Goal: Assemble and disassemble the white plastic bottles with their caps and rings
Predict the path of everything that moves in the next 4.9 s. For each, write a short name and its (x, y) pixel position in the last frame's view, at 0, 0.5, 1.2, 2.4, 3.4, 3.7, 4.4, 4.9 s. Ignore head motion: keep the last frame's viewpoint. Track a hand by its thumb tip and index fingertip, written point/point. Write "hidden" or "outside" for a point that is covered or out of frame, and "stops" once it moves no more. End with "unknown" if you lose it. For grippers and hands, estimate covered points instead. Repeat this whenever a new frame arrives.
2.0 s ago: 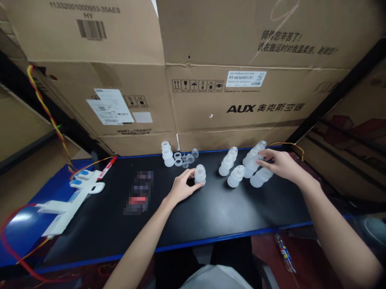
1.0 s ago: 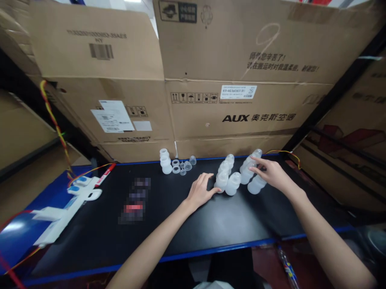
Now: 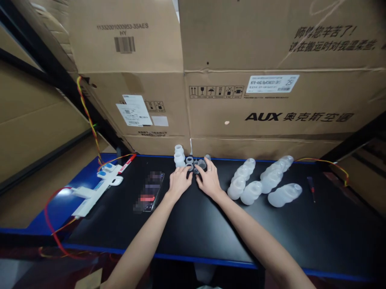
white screw ring: (189, 167) (195, 170) (194, 171) (200, 172) (201, 179) (201, 176) (201, 171) (204, 167)
clear silicone nipple: (196, 171) (196, 168) (197, 163) (200, 170) (202, 177) (201, 175) (201, 170) (204, 165)
left hand: (191, 173)/(192, 168) (191, 172)/(192, 172) (188, 168)/(185, 158) (198, 175)/(199, 168) (203, 187)/(204, 176) (204, 184)/(202, 174) (197, 176)/(193, 163) (185, 164)/(170, 156)
right hand: (199, 175)/(195, 165) (201, 172)/(198, 171) (201, 171)/(199, 166) (198, 174)/(202, 168) (197, 179)/(198, 171) (198, 177)/(198, 170) (199, 175)/(199, 166) (209, 167)/(207, 164)

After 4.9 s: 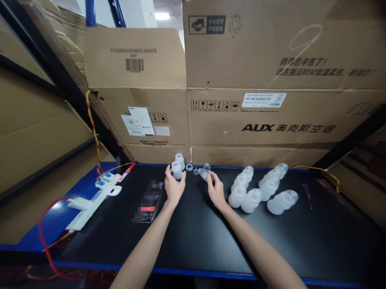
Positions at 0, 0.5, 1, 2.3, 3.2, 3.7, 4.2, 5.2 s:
white plastic bottle body: (177, 170) (189, 182) (186, 185) (186, 189) (194, 188) (183, 173) (190, 179) (193, 186)
white screw ring: (204, 175) (195, 171) (191, 171) (194, 176) (201, 181) (188, 166) (197, 173) (195, 174)
clear silicone nipple: (204, 173) (196, 167) (194, 166) (197, 172) (192, 165) (189, 162) (201, 169) hidden
clear dome cap: (202, 172) (202, 172) (202, 172) (202, 172) (202, 172) (202, 172) (205, 166) (195, 168)
left hand: (185, 173)/(171, 164) (195, 183)/(193, 174) (183, 180)/(192, 180) (182, 184)/(194, 184) (200, 194)/(202, 185) (192, 176)/(181, 169) (196, 181)/(189, 173) (197, 186)/(197, 181)
right hand: (209, 175)/(207, 172) (197, 167)/(192, 167) (193, 170)/(192, 159) (197, 182)/(192, 159) (194, 177)/(202, 181) (202, 171)/(202, 165) (205, 166)/(208, 161) (199, 170)/(196, 160)

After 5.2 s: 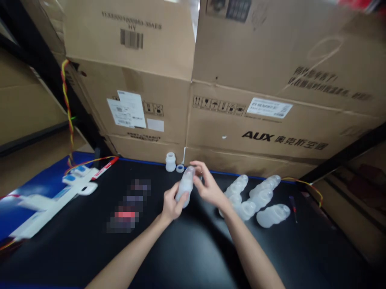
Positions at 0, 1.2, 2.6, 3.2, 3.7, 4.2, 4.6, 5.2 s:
white plastic bottle body: (184, 190) (194, 192) (222, 187) stops
white screw ring: (180, 169) (180, 169) (181, 179) (182, 178) (181, 175) (182, 176) (182, 178) (186, 179)
clear dome cap: (190, 172) (207, 183) (227, 179) stops
left hand: (189, 191)/(189, 185) (199, 195)/(196, 182) (181, 181)/(181, 181) (184, 179)/(184, 180) (182, 177)/(177, 170) (183, 179)/(182, 171) (184, 179)/(183, 171) (186, 180)/(186, 172)
right hand: (195, 174)/(192, 162) (198, 177)/(212, 182) (187, 179)/(192, 172) (188, 178)/(189, 176) (190, 174)/(189, 170) (187, 173)/(189, 174) (189, 173)/(186, 177) (191, 171)/(185, 184)

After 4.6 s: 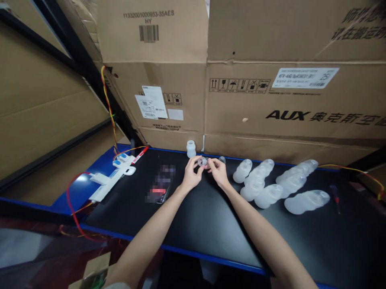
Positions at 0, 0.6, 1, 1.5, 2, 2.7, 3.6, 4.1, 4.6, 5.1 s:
white plastic bottle body: (191, 149) (191, 149) (191, 149) (191, 149) (191, 149) (198, 156) (203, 173) (201, 166) (200, 166) (199, 175)
white screw ring: (202, 162) (205, 163) (205, 164) (206, 166) (206, 163) (208, 165) (213, 165) (210, 160) (209, 160) (208, 165)
clear silicone nipple: (206, 163) (207, 163) (206, 163) (207, 164) (207, 161) (211, 161) (216, 162) (214, 156) (214, 157) (211, 162)
left hand: (204, 164)/(203, 157) (206, 166)/(205, 158) (206, 168)/(205, 158) (208, 170)/(208, 159) (196, 159)/(191, 152) (202, 161)/(195, 151) (208, 177)/(209, 164) (205, 172)/(205, 159) (205, 171)/(204, 158) (200, 173)/(209, 169)
right hand: (208, 158)/(206, 163) (210, 156)/(205, 169) (208, 159)/(198, 169) (211, 160)/(201, 171) (209, 158)/(204, 161) (206, 163)/(204, 161) (213, 165)/(211, 161) (211, 169)/(221, 156) (209, 172)/(224, 157) (207, 171)/(215, 155)

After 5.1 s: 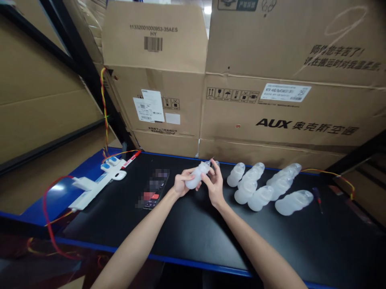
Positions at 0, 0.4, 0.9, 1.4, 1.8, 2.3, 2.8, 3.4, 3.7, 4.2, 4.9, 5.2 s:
white plastic bottle body: (194, 178) (194, 177) (192, 180) (198, 173) (194, 169) (197, 175) (196, 178) (207, 178) (209, 176) (215, 169) (224, 166) (224, 166)
clear dome cap: (216, 165) (216, 165) (216, 165) (214, 169) (212, 172) (214, 168) (210, 170) (204, 171) (209, 168) (215, 160) (225, 156) (225, 156)
left hand: (195, 176)/(204, 173) (193, 174)/(201, 172) (192, 178)/(201, 181) (203, 177)/(201, 164) (196, 174)/(195, 162) (200, 180)/(201, 167) (200, 181)/(202, 168) (208, 185)/(208, 179) (205, 182)/(205, 178) (206, 184)/(209, 175) (207, 183)/(205, 164) (208, 185)/(211, 174)
right hand: (203, 174)/(211, 159) (202, 177)/(200, 165) (201, 174)/(198, 168) (210, 170)/(215, 159) (210, 174)/(212, 168) (216, 167)/(217, 164) (209, 172)/(212, 167) (204, 179)/(206, 167) (206, 177)/(210, 166) (212, 173)/(218, 164) (206, 178)/(213, 163) (201, 184)/(204, 166)

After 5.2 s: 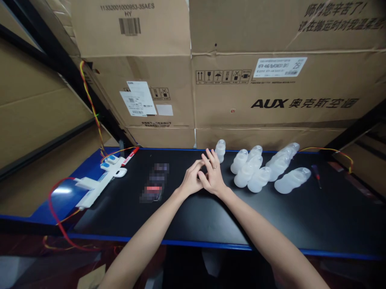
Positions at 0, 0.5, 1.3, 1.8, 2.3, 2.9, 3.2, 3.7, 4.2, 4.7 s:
white plastic baby bottle with cap: (244, 175) (244, 175) (244, 175) (244, 175) (244, 175) (244, 175) (244, 175) (244, 175) (213, 172) (215, 177)
left hand: (207, 173)/(209, 163) (212, 182)/(206, 158) (217, 194)/(221, 176) (213, 183)/(205, 158) (216, 185)/(219, 180) (216, 185)/(217, 184) (215, 182)/(217, 168) (217, 178)/(215, 166) (216, 180)/(213, 172) (219, 185)/(215, 181)
right hand: (199, 173)/(201, 155) (197, 182)/(202, 158) (203, 195)/(199, 170) (208, 184)/(201, 172) (202, 195)/(197, 175) (201, 197)/(195, 181) (205, 188)/(202, 176) (230, 167)/(231, 156) (211, 172)/(216, 161) (217, 169)/(217, 160)

